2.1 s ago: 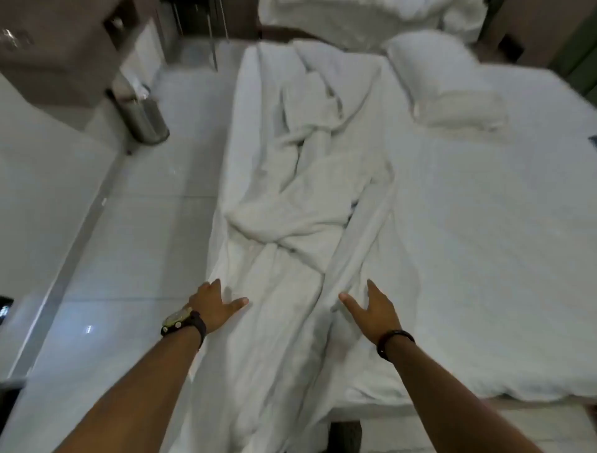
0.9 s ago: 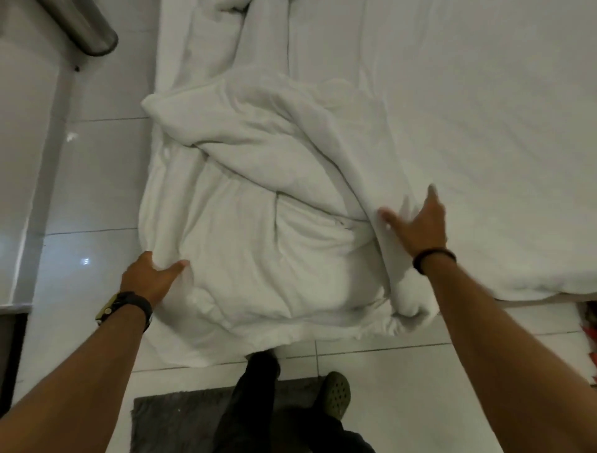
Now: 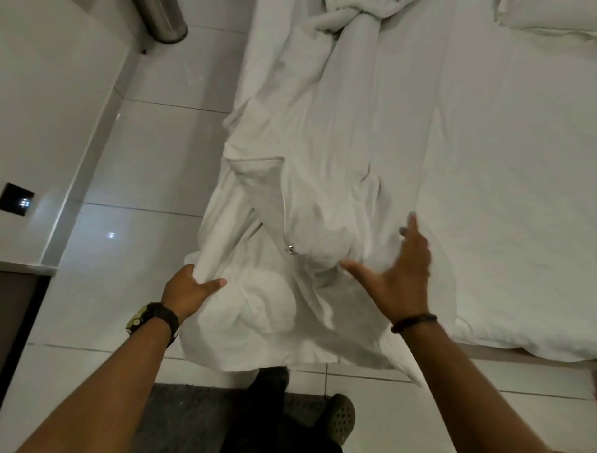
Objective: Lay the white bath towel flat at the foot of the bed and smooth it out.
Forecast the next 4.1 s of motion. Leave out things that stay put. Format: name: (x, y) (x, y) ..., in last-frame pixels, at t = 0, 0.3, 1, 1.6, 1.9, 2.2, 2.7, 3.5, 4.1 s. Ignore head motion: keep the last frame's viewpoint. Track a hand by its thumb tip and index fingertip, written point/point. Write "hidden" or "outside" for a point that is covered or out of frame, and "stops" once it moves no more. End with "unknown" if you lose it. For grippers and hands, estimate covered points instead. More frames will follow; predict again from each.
white bath towel: (322, 177) (321, 176) (336, 181) (349, 186) (346, 177) (347, 163) (364, 158) (366, 164) (350, 173)
left hand: (227, 279)/(209, 274) (201, 274)/(198, 283) (217, 275)/(210, 275) (221, 297)/(201, 295) (200, 295)/(185, 295) (232, 276)/(212, 275) (255, 206)/(219, 217) (333, 280)/(319, 239) (296, 323)/(291, 277)
right hand: (334, 263)/(388, 216) (253, 346)/(236, 320) (428, 284)/(442, 294) (468, 294)/(468, 306) (463, 275)/(466, 288) (477, 253)/(467, 271) (490, 214)/(494, 228) (362, 265)/(366, 246) (432, 321)/(460, 326)

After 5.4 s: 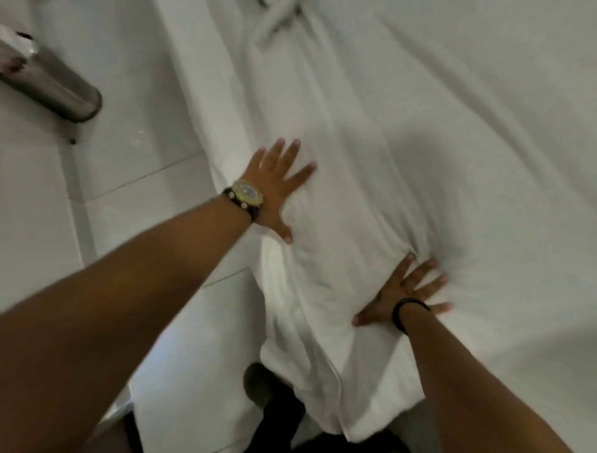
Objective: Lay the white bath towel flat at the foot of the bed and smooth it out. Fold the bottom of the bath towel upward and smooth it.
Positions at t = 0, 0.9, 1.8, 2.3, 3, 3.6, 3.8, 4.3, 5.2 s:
white bath towel: (382, 154) (369, 75) outside (329, 31) (298, 15) (284, 24) (276, 14) (288, 43) (283, 28)
left hand: (295, 241)/(313, 160) (300, 211)/(335, 151) outside (238, 58)/(266, 50) (179, 43)/(186, 47) (185, 11)/(180, 8) outside (195, 60)/(217, 63) (188, 71)/(201, 71)
right hand: (347, 326)/(416, 259) (344, 312)/(422, 269) (340, 88)/(347, 88) (297, 173)/(299, 175) (256, 171)/(266, 159) (228, 188)/(257, 189) (267, 228)/(280, 225) (252, 245)/(276, 238) (226, 140)/(239, 145)

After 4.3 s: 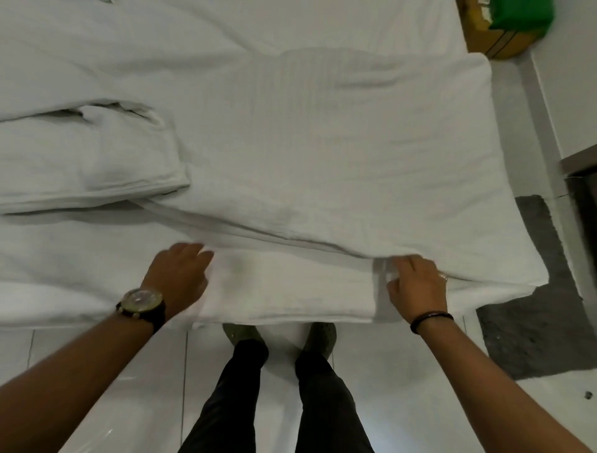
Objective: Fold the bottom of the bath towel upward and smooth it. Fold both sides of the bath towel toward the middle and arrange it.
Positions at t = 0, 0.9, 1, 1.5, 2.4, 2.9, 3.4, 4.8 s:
white bath towel: (238, 182) (219, 180) (222, 182) (229, 190) (74, 178) (9, 178) (21, 173) outside
left hand: (195, 278)/(204, 258) (213, 288)/(206, 278) (242, 256)/(237, 232) (217, 288)/(200, 247) outside outside outside outside
right hand: (401, 287)/(398, 266) (305, 274)/(304, 267) (260, 249)/(261, 230) (353, 265)/(387, 249) (57, 237)/(127, 236) (58, 224)/(75, 232) (21, 242)/(52, 235) outside

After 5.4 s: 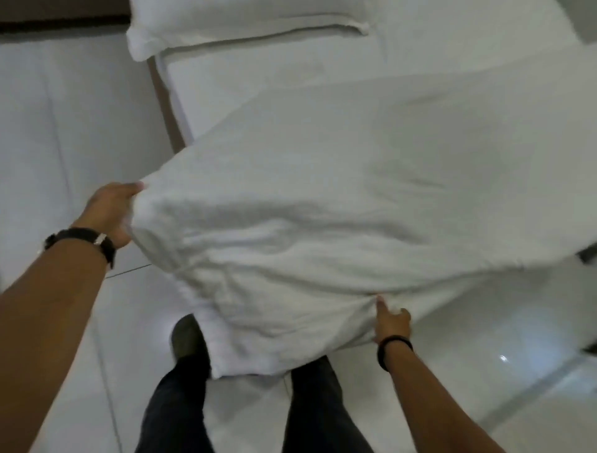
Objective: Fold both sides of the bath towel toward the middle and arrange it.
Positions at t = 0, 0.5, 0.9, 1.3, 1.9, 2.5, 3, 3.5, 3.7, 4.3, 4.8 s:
white bath towel: (392, 187) (395, 221) (395, 235) (365, 220) (325, 181) (315, 162) (292, 157) (337, 155) (345, 140) (379, 162) (446, 168)
left hand: (146, 187)/(148, 186) (121, 198)/(122, 176) (141, 242)/(136, 221) (166, 163)/(165, 158) (215, 162)/(218, 180) (151, 152)/(160, 142) (102, 99)/(100, 92) (129, 145)/(155, 131) (228, 170)/(253, 157) (300, 176)/(322, 161) (362, 159)/(379, 134)
right hand: (378, 298)/(395, 312) (406, 375)/(410, 391) (320, 370)/(322, 373) (280, 376)/(286, 381) (126, 196)/(192, 205) (175, 214)/(180, 205) (166, 254)/(173, 239) (165, 237)/(195, 239) (229, 179)/(253, 180) (316, 189)/(337, 199) (415, 237)/(436, 255)

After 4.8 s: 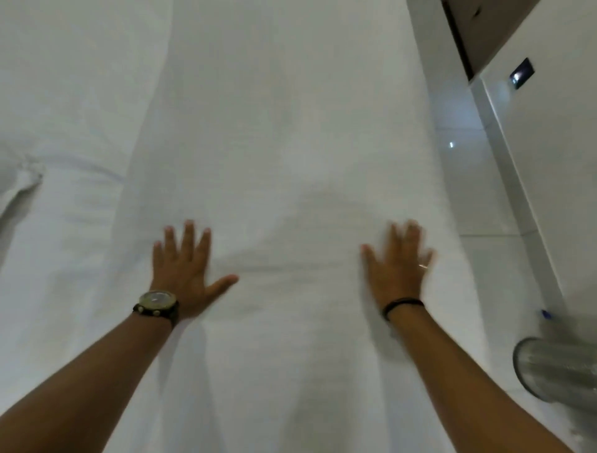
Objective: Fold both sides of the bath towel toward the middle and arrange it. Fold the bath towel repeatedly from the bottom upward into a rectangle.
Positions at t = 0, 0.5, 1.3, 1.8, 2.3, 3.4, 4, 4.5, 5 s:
white bath towel: (294, 177) (292, 125) (290, 137) (289, 256) (267, 341) outside outside hidden (273, 233)
left hand: (233, 275)/(205, 230) (273, 184)/(249, 143) (270, 184)/(246, 145) (268, 384)/(254, 334) outside outside outside unknown
right hand: (364, 247)/(392, 227) (367, 130)/(396, 116) (341, 170)/(369, 149) (276, 385)/(297, 342) outside outside outside outside outside

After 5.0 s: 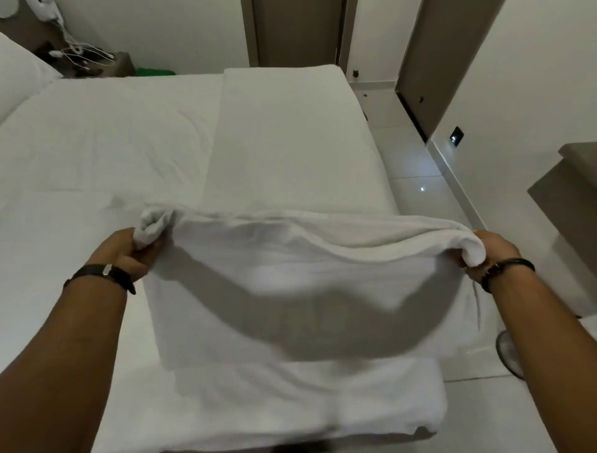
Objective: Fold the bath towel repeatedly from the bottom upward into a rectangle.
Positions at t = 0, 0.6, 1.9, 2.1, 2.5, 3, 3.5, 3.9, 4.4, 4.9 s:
white bath towel: (303, 201) (294, 196) (296, 198) (302, 200) (298, 200) (292, 206) (286, 215) (293, 265) (311, 375) (313, 361)
left hand: (148, 213)/(166, 222) (255, 223)/(244, 210) (235, 233)/(214, 218) (238, 230)/(218, 216) (265, 267)/(250, 244) (258, 334)/(248, 294) (206, 323)/(219, 301) (181, 428)/(197, 395) outside outside
right hand: (459, 234)/(453, 242) (366, 224)/(366, 196) (380, 214)/(399, 208) (392, 220)/(409, 208) (347, 257)/(363, 243) (347, 336)/(359, 301) (368, 315)/(360, 311) (389, 408)/(374, 401) outside outside

